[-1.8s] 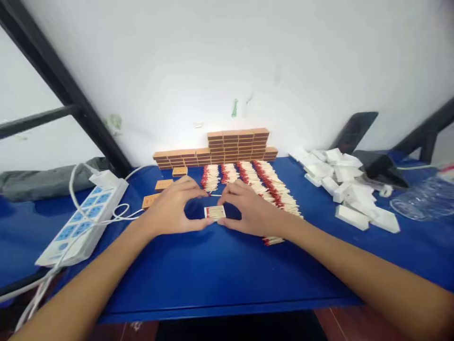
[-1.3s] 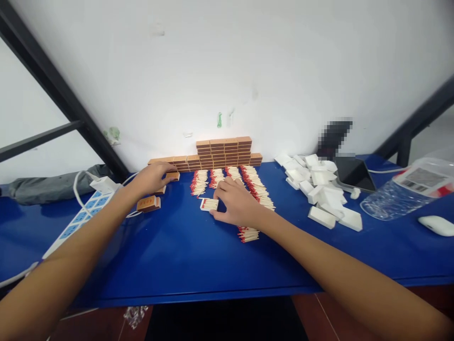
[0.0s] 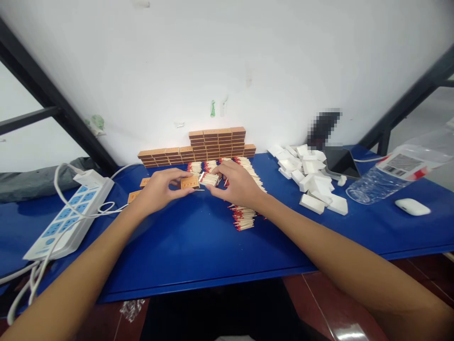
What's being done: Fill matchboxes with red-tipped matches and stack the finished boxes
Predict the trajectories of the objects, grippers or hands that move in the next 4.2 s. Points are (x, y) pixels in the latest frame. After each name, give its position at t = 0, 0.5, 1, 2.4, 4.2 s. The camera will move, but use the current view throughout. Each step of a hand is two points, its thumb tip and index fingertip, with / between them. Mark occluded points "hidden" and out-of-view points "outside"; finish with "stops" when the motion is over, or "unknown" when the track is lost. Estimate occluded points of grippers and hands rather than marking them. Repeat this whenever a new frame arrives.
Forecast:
orange matchbox sleeve: (189, 182) (187, 181) (187, 181) (181, 174) hidden
left hand: (196, 190)/(193, 176) (195, 188)/(193, 174) (194, 188)/(193, 174) (191, 183)/(188, 165) unknown
right hand: (209, 185)/(214, 180) (206, 185)/(211, 180) (207, 190)/(204, 178) (209, 190)/(200, 165) (217, 177)/(211, 177)

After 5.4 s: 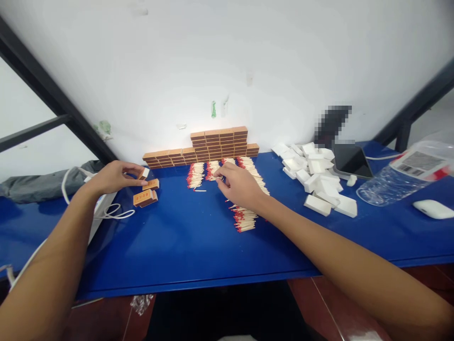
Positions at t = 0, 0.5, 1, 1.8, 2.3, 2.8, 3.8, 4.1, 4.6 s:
orange matchbox sleeve: (150, 185) (150, 185) (141, 178) (133, 177) (180, 178) (198, 199) (195, 205) stops
white matchbox tray: hidden hidden hidden hidden hidden hidden hidden (282, 152) (200, 188)
right hand: (219, 178)/(215, 181) (220, 178)/(216, 182) (220, 178)/(217, 183) (220, 178)/(218, 183) (271, 145)/(270, 146) (286, 163)/(295, 163) unknown

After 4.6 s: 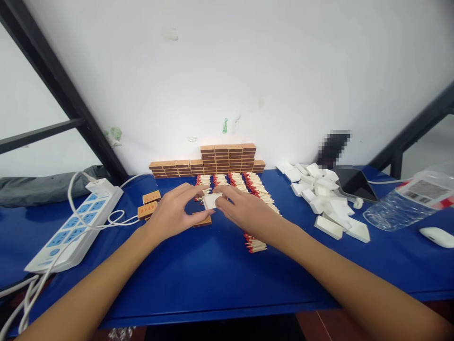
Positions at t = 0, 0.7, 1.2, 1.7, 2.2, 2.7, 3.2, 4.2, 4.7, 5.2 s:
white matchbox tray: (211, 201) (194, 184) (194, 185) (194, 188) (195, 191) (195, 194) (204, 200) (195, 191) (202, 198) (190, 188)
left hand: (210, 208)/(211, 192) (191, 192)/(189, 180) (191, 192)/(188, 182) (191, 195)/(189, 185) (193, 198)/(191, 188) (192, 202)/(190, 190) (202, 207)/(201, 193) (191, 199)/(189, 187) (199, 205)/(198, 192) (186, 195)/(183, 185)
right hand: (223, 205)/(216, 208) (211, 204)/(212, 207) (209, 202)/(206, 201) (213, 204)/(216, 206) (212, 205)/(216, 208) (214, 206)/(217, 209) (210, 198)/(212, 202) (207, 205)/(208, 208) (209, 195)/(210, 200) (210, 203)/(212, 204)

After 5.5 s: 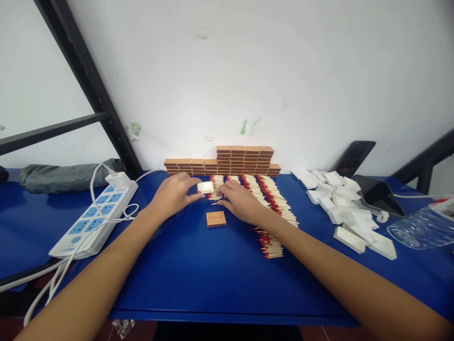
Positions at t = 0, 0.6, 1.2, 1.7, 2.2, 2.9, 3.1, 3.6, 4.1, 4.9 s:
white matchbox tray: (206, 188) (208, 188) (210, 189) (216, 196) (206, 185) (205, 187) (204, 188) (213, 197) (206, 186) (205, 190)
left hand: (202, 194)/(200, 183) (204, 195)/(203, 184) (207, 197)/(204, 184) (213, 205)/(211, 189) (205, 194)/(201, 182) (203, 195)/(200, 182) (202, 196)/(199, 184) (211, 205)/(209, 191) (202, 194)/(199, 183) (202, 198)/(199, 186)

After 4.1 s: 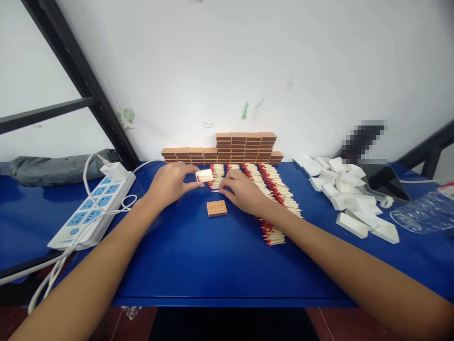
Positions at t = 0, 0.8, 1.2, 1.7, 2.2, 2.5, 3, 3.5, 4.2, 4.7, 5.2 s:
white matchbox tray: (205, 175) (204, 179) (212, 185) (203, 176) (204, 177) (204, 177) (204, 177) (209, 182) (217, 187) stops
left hand: (202, 183)/(198, 172) (201, 188)/(198, 176) (210, 193)/(208, 180) (201, 184)/(197, 173) (201, 185)/(197, 174) (201, 186)/(197, 173) (201, 186)/(197, 174) (206, 190)/(203, 178) (216, 195)/(213, 181) stops
right hand: (221, 189)/(221, 193) (223, 184)/(223, 189) (219, 181)/(218, 186) (220, 187)/(220, 190) (220, 187)/(218, 190) (219, 187)/(217, 190) (219, 187)/(219, 191) (224, 178)/(225, 183) (220, 182)/(221, 186) (224, 183)/(221, 185) (224, 181)/(222, 187)

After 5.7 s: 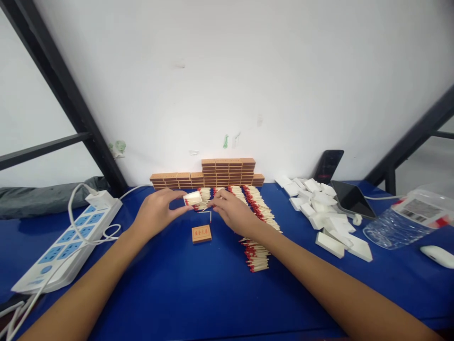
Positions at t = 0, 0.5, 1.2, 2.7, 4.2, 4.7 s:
right hand: (214, 207)/(207, 210) (209, 212)/(208, 213) (212, 206)/(213, 210) (210, 209)/(211, 210) (203, 215)/(205, 217) (208, 213)/(211, 217)

